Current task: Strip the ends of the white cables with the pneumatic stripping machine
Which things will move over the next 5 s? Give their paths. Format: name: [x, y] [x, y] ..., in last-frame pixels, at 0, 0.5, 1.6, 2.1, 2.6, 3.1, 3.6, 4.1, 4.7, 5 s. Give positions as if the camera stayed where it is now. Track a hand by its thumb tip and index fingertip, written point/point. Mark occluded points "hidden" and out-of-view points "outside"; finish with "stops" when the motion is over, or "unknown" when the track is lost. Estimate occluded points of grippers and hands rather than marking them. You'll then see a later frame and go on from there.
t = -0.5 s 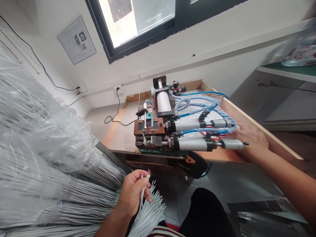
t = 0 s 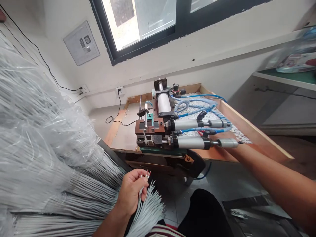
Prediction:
red-handled cutting pliers: hidden hidden [176, 208] [196, 188] [226, 135] stops
few loose white cables: [142, 191] [142, 184] [150, 191] [139, 198] [133, 183] [139, 169] [142, 158] [142, 155] [147, 155] [149, 155]
left hand: [148, 177]/[149, 175] [146, 179]/[149, 177] [153, 191]/[157, 189] [147, 180]/[151, 178] [130, 157]/[133, 158] [135, 146]/[137, 146] [130, 138]/[132, 139] [134, 137]/[133, 137] [129, 133]/[131, 133] [131, 135]/[133, 135]

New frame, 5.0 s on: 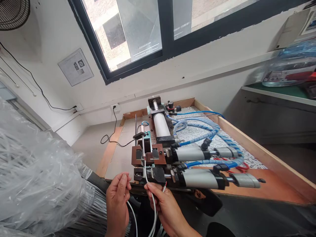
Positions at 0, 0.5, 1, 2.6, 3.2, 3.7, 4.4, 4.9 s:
few loose white cables: [151, 207] [144, 216] hidden hidden hidden hidden hidden hidden
left hand: [125, 176]/[129, 175] [142, 202]/[142, 197] [123, 209]/[133, 208] unknown
right hand: [148, 182]/[145, 189] [150, 230]/[146, 232] outside outside outside outside outside outside

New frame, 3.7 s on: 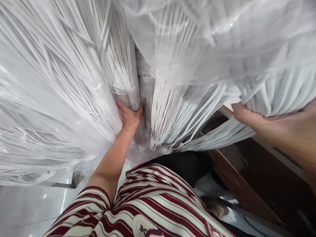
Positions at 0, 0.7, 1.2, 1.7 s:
plastic-covered bundle of white cables: [274, 89] [186, 80] [203, 66] [205, 76]
bundle of white cables: [126, 82] [125, 100] [125, 124] [112, 123]
right hand: [232, 103]/[274, 71] [182, 103]/[198, 81] [222, 99]/[238, 71] [207, 102]/[224, 75]

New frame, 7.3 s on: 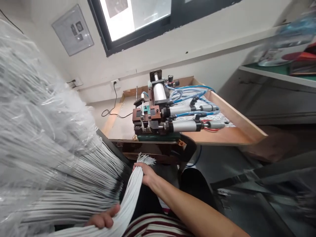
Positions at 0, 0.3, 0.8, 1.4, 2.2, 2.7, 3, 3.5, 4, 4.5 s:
bundle of white cables: [129, 197] [143, 197] [127, 159] [129, 161] [127, 145] [124, 135] [126, 134] [127, 139] stops
small bunch of white cables: hidden hidden hidden hidden [144, 139] [144, 132] [144, 132] [150, 134] [148, 133] [153, 134]
left hand: [96, 221]/[93, 222] [119, 175]/[133, 174] [125, 142]/[130, 140] [130, 147]/[133, 147] [137, 147]/[135, 142] [134, 134]/[132, 134] [136, 135]/[133, 133] [136, 140]/[135, 138] [136, 139]/[134, 136] [137, 143]/[136, 140]
right hand: [132, 162]/[129, 162] [130, 182]/[129, 180] [126, 170]/[124, 166] [128, 178]/[127, 174] [142, 140]/[138, 145] [144, 129]/[140, 133] [144, 127]/[141, 133] [142, 131]/[141, 138] [144, 127]/[142, 133] [143, 132]/[142, 139]

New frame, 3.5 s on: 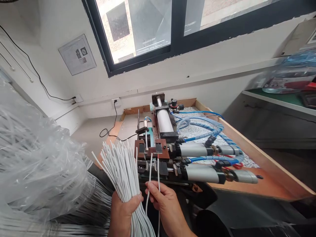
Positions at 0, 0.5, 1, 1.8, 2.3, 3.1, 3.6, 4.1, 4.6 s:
small bunch of white cables: [159, 188] [156, 185] [163, 189] [164, 191] [161, 187] [161, 188] [167, 188] [165, 189] [160, 184]
left hand: [140, 195]/[139, 190] [140, 192]/[137, 186] [142, 200]/[140, 193] [142, 202]/[140, 192] [143, 199]/[140, 191] [142, 200]/[140, 192] [141, 197]/[137, 192] stops
right hand: [148, 183]/[147, 192] [150, 175]/[148, 181] [149, 185]/[148, 194] [148, 188]/[147, 192] [148, 182]/[148, 191] [145, 186]/[147, 197] [150, 183]/[151, 192] [147, 185]/[147, 191] [146, 179]/[147, 189]

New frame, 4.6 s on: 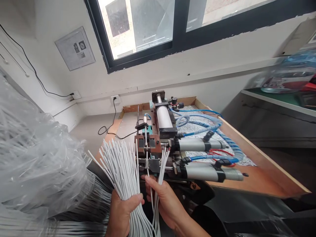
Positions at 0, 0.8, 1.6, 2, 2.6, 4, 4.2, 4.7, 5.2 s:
bundle of white cables: [126, 188] [130, 194] [129, 191] [128, 190] [128, 190] [127, 183] [129, 184] [130, 187] [128, 185]
small bunch of white cables: [160, 181] [163, 189] [160, 186] [172, 196] [170, 195] [163, 176] [162, 181] [163, 185] [167, 184]
left hand: [142, 195]/[138, 189] [145, 203]/[144, 193] [144, 199]/[142, 188] unknown
right hand: [146, 177]/[147, 186] [147, 191]/[145, 194] [145, 188]/[144, 192] [151, 192]/[150, 200] [151, 190]/[149, 197] [150, 171]/[149, 178] [146, 177]/[144, 182] [148, 182]/[146, 189] [151, 179]/[151, 184]

